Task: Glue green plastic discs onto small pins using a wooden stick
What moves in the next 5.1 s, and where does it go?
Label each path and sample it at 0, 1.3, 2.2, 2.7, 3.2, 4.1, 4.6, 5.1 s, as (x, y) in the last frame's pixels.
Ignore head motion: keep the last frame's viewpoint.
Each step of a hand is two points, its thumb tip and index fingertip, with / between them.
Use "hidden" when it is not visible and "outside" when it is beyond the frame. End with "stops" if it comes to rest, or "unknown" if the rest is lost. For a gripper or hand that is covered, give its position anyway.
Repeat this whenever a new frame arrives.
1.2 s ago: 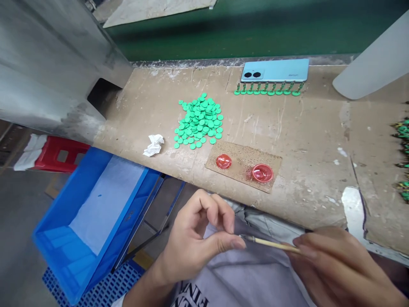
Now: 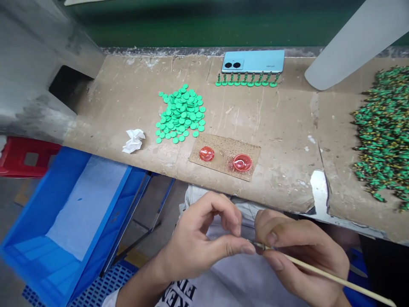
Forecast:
wooden stick with metal tip: (323, 274) (323, 261) (332, 264) (300, 269) (286, 233) (270, 248) (267, 250) hidden
left hand: (260, 253)/(235, 229) (261, 252)/(232, 224) (268, 250)/(253, 243) (262, 268)/(247, 250) (235, 237)/(227, 235) (273, 259)/(246, 251) (256, 245)/(238, 252) (267, 255)/(249, 239)
right hand: (263, 251)/(268, 245) (273, 261)/(279, 251) (270, 268)/(278, 259) (338, 242)/(289, 209) (287, 247)/(278, 245) (278, 256)/(265, 254) unknown

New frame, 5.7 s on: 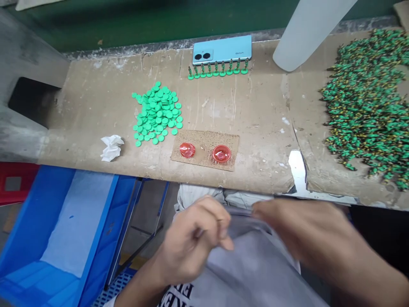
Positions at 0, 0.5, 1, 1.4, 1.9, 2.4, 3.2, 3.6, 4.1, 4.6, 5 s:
wooden stick with metal tip: hidden (242, 221) (244, 230) (246, 227) (243, 228) hidden hidden (256, 218) (244, 231) (239, 225) (242, 219)
left hand: (223, 230)/(213, 248) (243, 232)/(230, 223) (242, 234)/(222, 236) (244, 240)/(226, 226) (237, 232)/(227, 234) (206, 221)/(191, 225) (231, 228)/(234, 244) (217, 238)/(216, 248) (248, 239)/(233, 234) (239, 227)/(224, 233) (228, 223)/(218, 222)
right hand: (267, 220)/(255, 226) (249, 226)/(244, 231) (258, 226)/(250, 233) (251, 234)/(244, 233) (250, 236)/(240, 237) (261, 216)/(252, 217) (252, 232)/(242, 243) (263, 216)/(251, 221) (256, 231)/(244, 242) (255, 227)/(245, 240) (271, 206)/(258, 210)

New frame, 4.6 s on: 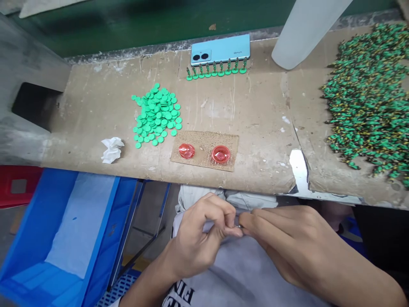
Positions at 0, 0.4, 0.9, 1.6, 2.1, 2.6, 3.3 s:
wooden stick with metal tip: (240, 226) (242, 220) (246, 214) hidden hidden hidden hidden
left hand: (240, 228)/(224, 235) (227, 225)/(217, 223) (238, 219)/(232, 211) (246, 223)/(228, 222) (247, 225)/(229, 217) (253, 223)/(242, 218) (242, 220)/(230, 216)
right hand: (256, 228)/(246, 242) (272, 207)/(259, 211) (257, 216)/(246, 220) (254, 214)/(246, 217) unknown

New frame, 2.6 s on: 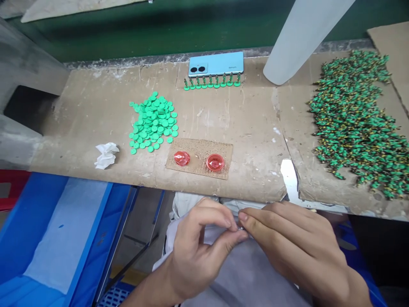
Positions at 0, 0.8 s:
left hand: (245, 233)/(234, 229) (233, 231)/(221, 227)
right hand: (258, 232)/(238, 225) (271, 210)/(260, 207)

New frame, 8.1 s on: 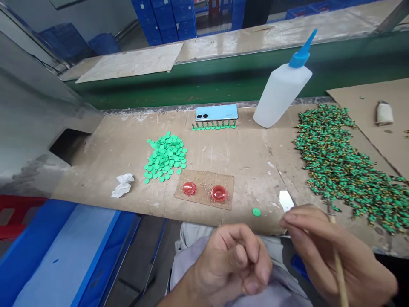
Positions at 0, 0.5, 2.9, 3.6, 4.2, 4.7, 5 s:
wooden stick with metal tip: (338, 266) (304, 271) (300, 267) (310, 270) (301, 274) (332, 279) (323, 277)
left hand: (246, 251)/(244, 264) (244, 250)/(243, 253) (257, 253)/(248, 249) (263, 237)/(259, 257) (262, 231)/(266, 257) (270, 242)/(265, 262) (271, 256)/(258, 257)
right hand: (288, 228)/(285, 222) (253, 256)/(243, 251) (260, 248)/(270, 267) (273, 249)/(258, 241) (280, 251)/(258, 238) (284, 253)/(277, 257) (277, 260)/(278, 269)

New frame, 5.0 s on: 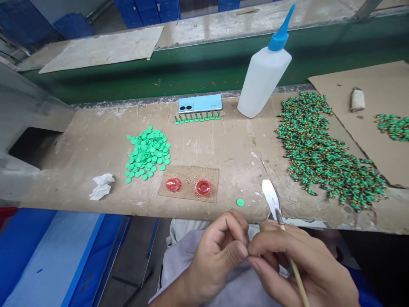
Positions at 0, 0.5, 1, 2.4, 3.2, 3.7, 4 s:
wooden stick with metal tip: (293, 263) (293, 268) (286, 265) (281, 260) (282, 265) stops
left hand: (245, 249)/(237, 249) (263, 269)/(237, 258) (261, 264)/(242, 254) (238, 251)/(231, 242) (247, 253)/(237, 251) (242, 261)/(235, 244) (247, 278)/(239, 254)
right hand: (253, 251)/(253, 260) (258, 263)/(261, 276) (253, 258)/(259, 268) (246, 243)/(243, 249) (246, 260)/(251, 268) (240, 260)/(243, 259) (246, 274)/(245, 271)

